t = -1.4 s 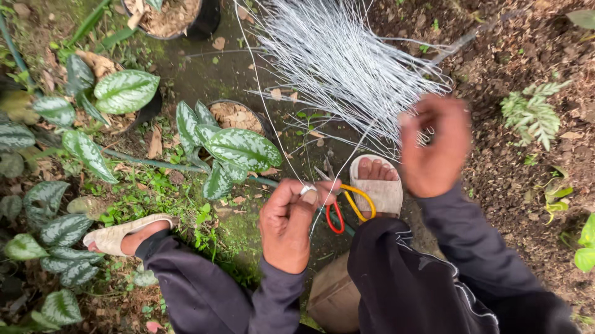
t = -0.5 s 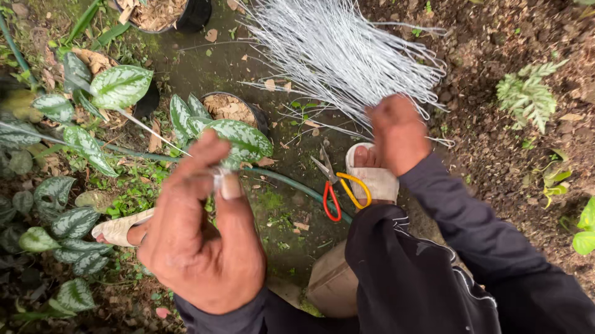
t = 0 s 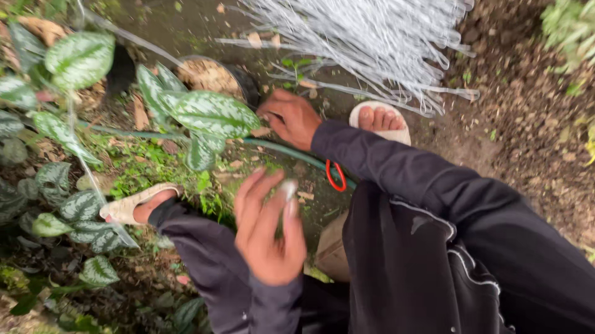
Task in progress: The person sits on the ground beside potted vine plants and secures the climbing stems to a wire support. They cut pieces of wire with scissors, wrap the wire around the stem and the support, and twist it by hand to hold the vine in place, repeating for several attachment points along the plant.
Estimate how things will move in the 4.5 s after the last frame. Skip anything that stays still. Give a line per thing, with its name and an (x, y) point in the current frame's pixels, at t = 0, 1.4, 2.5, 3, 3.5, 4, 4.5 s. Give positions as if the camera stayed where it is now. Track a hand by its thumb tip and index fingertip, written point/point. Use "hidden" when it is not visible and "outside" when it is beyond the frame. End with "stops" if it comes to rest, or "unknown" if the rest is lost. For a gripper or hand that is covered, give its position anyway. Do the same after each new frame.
potted vine with several broad silver-patterned leaves: (209, 100) (211, 102) (206, 111) (210, 94) (199, 92) (208, 80) (195, 90)
thin pronged wire hanger: (79, 139) hidden hidden hidden hidden hidden (162, 136)
left hand: (289, 205)/(288, 186) (240, 123)/(227, 116) (246, 111)/(219, 110) (243, 114)/(220, 109) (221, 105)/(211, 103) (235, 114)/(219, 108) (221, 144)/(204, 133)
right hand: (270, 117)/(260, 113) (263, 121)/(257, 111) (230, 115)/(226, 115) (208, 116)/(207, 115) (214, 120)/(203, 120) (191, 124)/(187, 118) (156, 148)/(165, 119)

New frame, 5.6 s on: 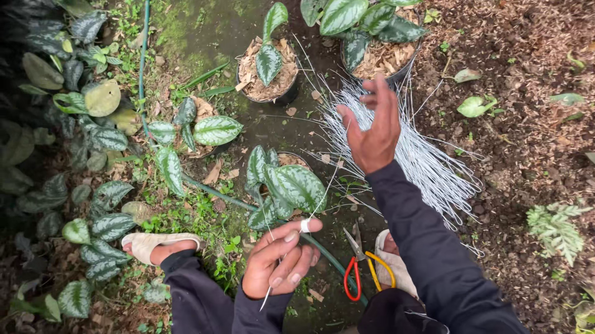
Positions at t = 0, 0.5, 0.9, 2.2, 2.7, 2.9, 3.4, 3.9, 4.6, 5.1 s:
thin pronged wire hanger: (279, 241) (240, 234) (314, 219) (247, 287) (244, 286) (245, 284) (215, 256) (240, 284) (220, 230) (216, 235)
left hand: (289, 235)/(315, 222) (254, 242)/(244, 210) (321, 211)/(322, 212) (310, 231)/(310, 225) (304, 205)/(304, 197) (304, 205)/(305, 196) (304, 205)/(304, 198) (301, 199)/(298, 193) (313, 204)/(297, 196) (315, 205)/(296, 196)
right hand: (343, 109)/(381, 74) (343, 146)/(345, 145) (327, 172)/(320, 148) (323, 209)/(320, 203) (323, 210)/(319, 204) (323, 210)/(319, 204) (318, 205)/(321, 204) (318, 206)/(322, 198) (303, 195)/(299, 191) (302, 192)/(297, 190)

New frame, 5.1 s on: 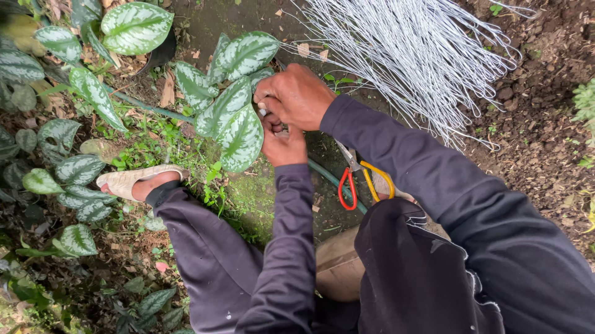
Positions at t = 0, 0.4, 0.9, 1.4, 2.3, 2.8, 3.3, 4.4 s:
potted vine with several broad silver-patterned leaves: (242, 93) (239, 93) (243, 95) (242, 93) (250, 91) (260, 110) (258, 93) (267, 99)
thin pronged wire hanger: (178, 167) (176, 171) (203, 182) (209, 190) (205, 196) (173, 140) (133, 69) hidden
left hand: (290, 114)/(265, 105) (273, 100)/(269, 95) (297, 106)/(269, 94) (293, 107)/(270, 95) (283, 93)/(289, 83) (242, 136)/(244, 124) (238, 115)/(239, 104) (311, 147)/(300, 155)
right hand: (265, 101)/(259, 98) (262, 109)/(259, 105) (273, 110)/(266, 106) (278, 109)/(269, 100) (344, 102)/(337, 99) (374, 69)/(368, 43) (310, 43)/outside (337, 168)/(336, 165)

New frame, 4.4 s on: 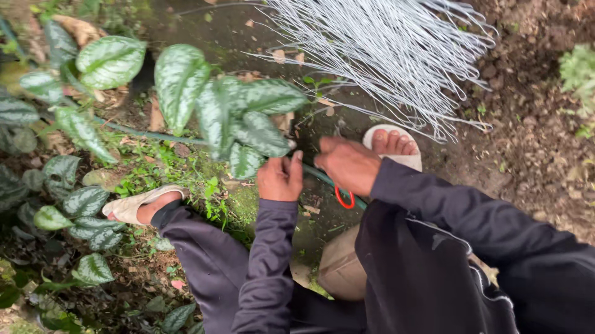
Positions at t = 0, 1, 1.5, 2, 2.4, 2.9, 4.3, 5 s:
potted vine with several broad silver-patterned leaves: (246, 111) (254, 115) (251, 110) (220, 101) (219, 98) (221, 88) (246, 89) (240, 88)
thin pronged wire hanger: hidden (132, 172) (143, 144) (152, 117) (144, 113) (137, 102) (139, 128) (131, 126)
left hand: (298, 153)/(289, 162) (288, 150)/(281, 134) (285, 145)/(277, 134) (246, 134)/(238, 124) (240, 145)/(229, 121) (237, 139)/(232, 115) (280, 118)/(277, 116) (285, 117)/(281, 117)
right hand: (326, 171)/(325, 168) (303, 143)/(301, 139) (298, 140)/(297, 137) (261, 125)/(261, 120) (258, 123)/(259, 117) (258, 128)/(258, 122) (295, 115)/(301, 105) (275, 119)/(279, 110)

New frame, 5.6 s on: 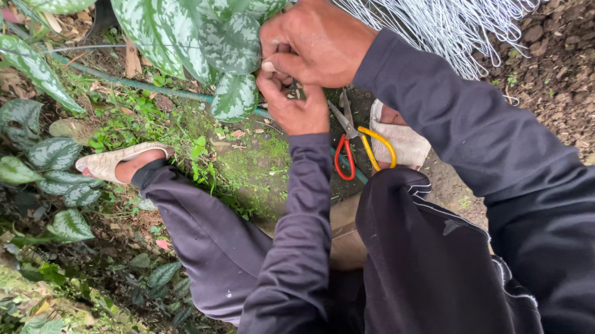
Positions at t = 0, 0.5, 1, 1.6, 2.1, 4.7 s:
scissors with red and yellow handles: (354, 139) (354, 139) (354, 139) (354, 139) (354, 139) (331, 117)
potted vine with several broad silver-patterned leaves: (228, 32) (233, 26) (241, 26) (242, 28) (239, 20) outside
thin pronged wire hanger: (98, 46) (91, 65) (77, 27) (95, 10) hidden hidden
left hand: (301, 67)/(276, 64) (282, 61)/(280, 57) (291, 69)/(293, 59) (305, 65)/(293, 56) (311, 67)/(293, 55) outside
right hand: (275, 66)/(277, 62) (273, 79)/(277, 71) (277, 77)/(284, 69) (349, 75)/(352, 75) (333, 96)/(333, 92) (324, 93)/(327, 88)

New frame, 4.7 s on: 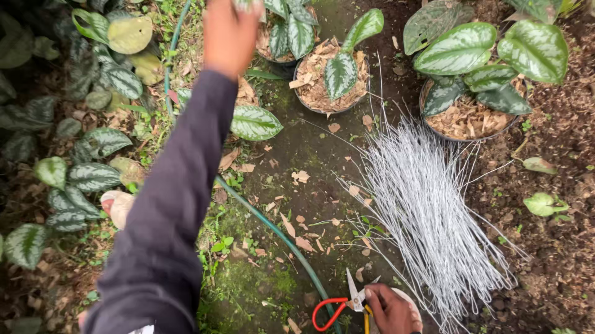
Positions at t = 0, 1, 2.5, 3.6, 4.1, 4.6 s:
scissors with red and yellow handles: (354, 305) (357, 320) (334, 301) (366, 322) (389, 332) (371, 331)
potted vine with one large pale leaf and smaller dark leaves: (237, 107) (238, 183) (298, 235) stops
left hand: (255, 4)/(259, 19) (231, 210)/(231, 199) (306, 266)/(302, 261) outside (344, 323)/(340, 311) (335, 313)/(333, 307)
right hand: (363, 287)/(364, 284) outside/(378, 317) (347, 288)/(315, 291) outside/(366, 319) (364, 315)/(371, 310) (355, 318)/(355, 314)

